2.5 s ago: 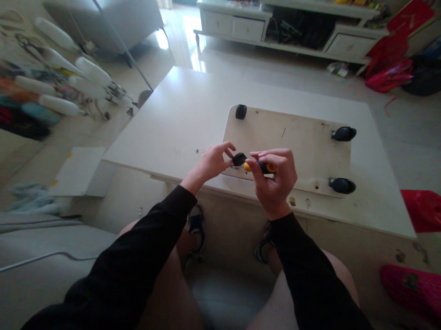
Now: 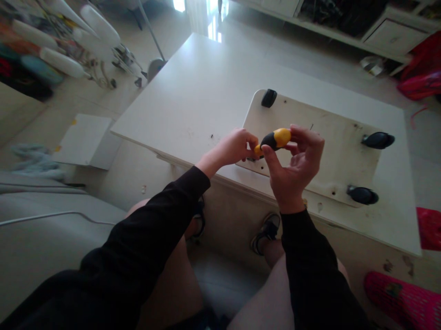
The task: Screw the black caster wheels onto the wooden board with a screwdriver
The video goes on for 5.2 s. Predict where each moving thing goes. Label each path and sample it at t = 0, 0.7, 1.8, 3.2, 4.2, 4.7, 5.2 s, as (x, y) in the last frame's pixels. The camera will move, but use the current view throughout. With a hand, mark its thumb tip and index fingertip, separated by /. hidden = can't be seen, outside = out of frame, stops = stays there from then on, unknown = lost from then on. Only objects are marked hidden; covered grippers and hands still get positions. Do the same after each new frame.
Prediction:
yellow and black screwdriver: (269, 142) (273, 143) (276, 144) (314, 150) (308, 153) (304, 154) (299, 153)
left hand: (258, 155)/(255, 157) (260, 155)/(258, 156) (259, 155)/(257, 160) (239, 153)/(244, 152) (242, 157)/(245, 159) stops
right hand: (262, 149)/(288, 130) (261, 149)/(289, 129) (257, 151)/(287, 130) (349, 130)/(367, 141) (349, 143)/(342, 156) (341, 143)/(336, 155) (335, 141)/(332, 153)

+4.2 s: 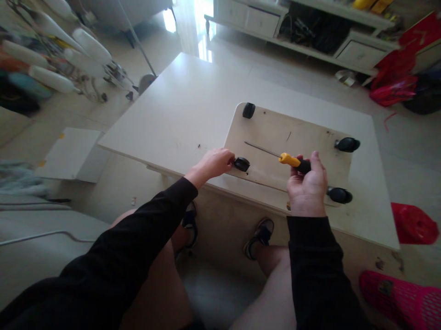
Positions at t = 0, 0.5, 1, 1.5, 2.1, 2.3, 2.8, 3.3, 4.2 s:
yellow and black screwdriver: (286, 159) (283, 160) (278, 159) (277, 160) (275, 160) (275, 160) (276, 161) (279, 160) (306, 166)
small metal screw: hidden hidden hidden hidden hidden hidden (211, 144) (203, 153) (203, 153)
left hand: (228, 164)/(232, 166) (230, 165)/(231, 166) (231, 164)/(231, 167) (230, 165)/(232, 165) (230, 165)/(231, 167) (230, 164)/(232, 166) (210, 147)/(212, 147) (198, 140)/(200, 138) (249, 174)/(245, 157)
right hand: (319, 149)/(315, 160) (312, 149)/(309, 160) (307, 147)/(306, 158) (302, 149)/(303, 158) (300, 149)/(303, 159) (300, 149)/(302, 159) (301, 150)/(304, 159) (307, 149)/(308, 159) (324, 143)/(344, 154)

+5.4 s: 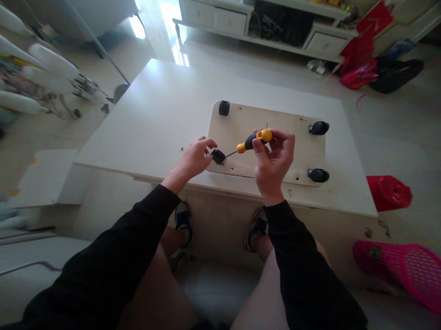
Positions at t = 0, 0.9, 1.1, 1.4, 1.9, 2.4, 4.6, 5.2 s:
left hand: (208, 157)/(217, 151) (216, 150)/(220, 150) (214, 149)/(217, 149) (214, 146)/(215, 146) (223, 152)/(224, 152) (221, 163)/(225, 156) unknown
right hand: (256, 138)/(268, 134) (248, 139)/(255, 131) (249, 138)/(252, 131) (247, 136)/(251, 130) (251, 136)/(254, 129) (250, 137)/(252, 130) (239, 140)/(244, 130) (241, 139)/(250, 129)

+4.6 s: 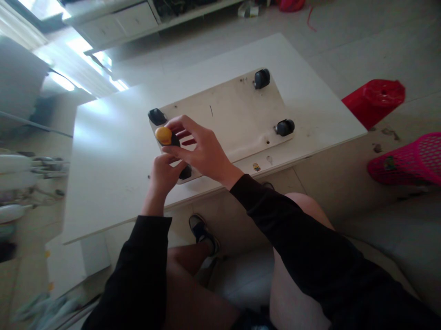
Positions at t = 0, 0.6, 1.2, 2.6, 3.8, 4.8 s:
yellow and black screwdriver: (169, 139) (172, 137) (177, 137) (186, 133) (177, 135) (174, 136)
right hand: (162, 148)/(163, 134) (164, 146)/(168, 129) (165, 145)/(166, 126) (173, 140)/(174, 115) (167, 144)/(167, 126) (168, 145)/(166, 127)

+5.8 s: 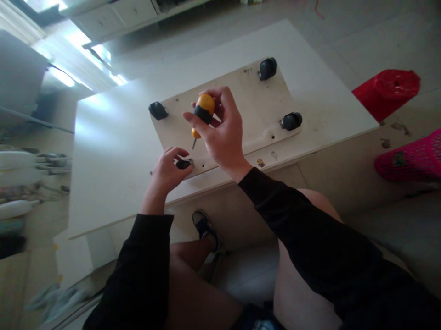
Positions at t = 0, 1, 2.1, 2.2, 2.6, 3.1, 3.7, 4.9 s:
left hand: (190, 166)/(188, 157) (190, 161)/(190, 162) stops

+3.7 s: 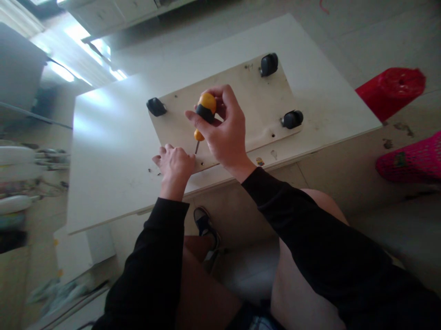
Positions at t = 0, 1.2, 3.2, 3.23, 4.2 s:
yellow and black screwdriver: (204, 115) (204, 114) (201, 120) (201, 120) (154, 145)
right hand: (184, 109)/(199, 102) (184, 108)/(201, 103) (180, 113)/(198, 104) (180, 112)/(198, 103) (151, 150)/(152, 123)

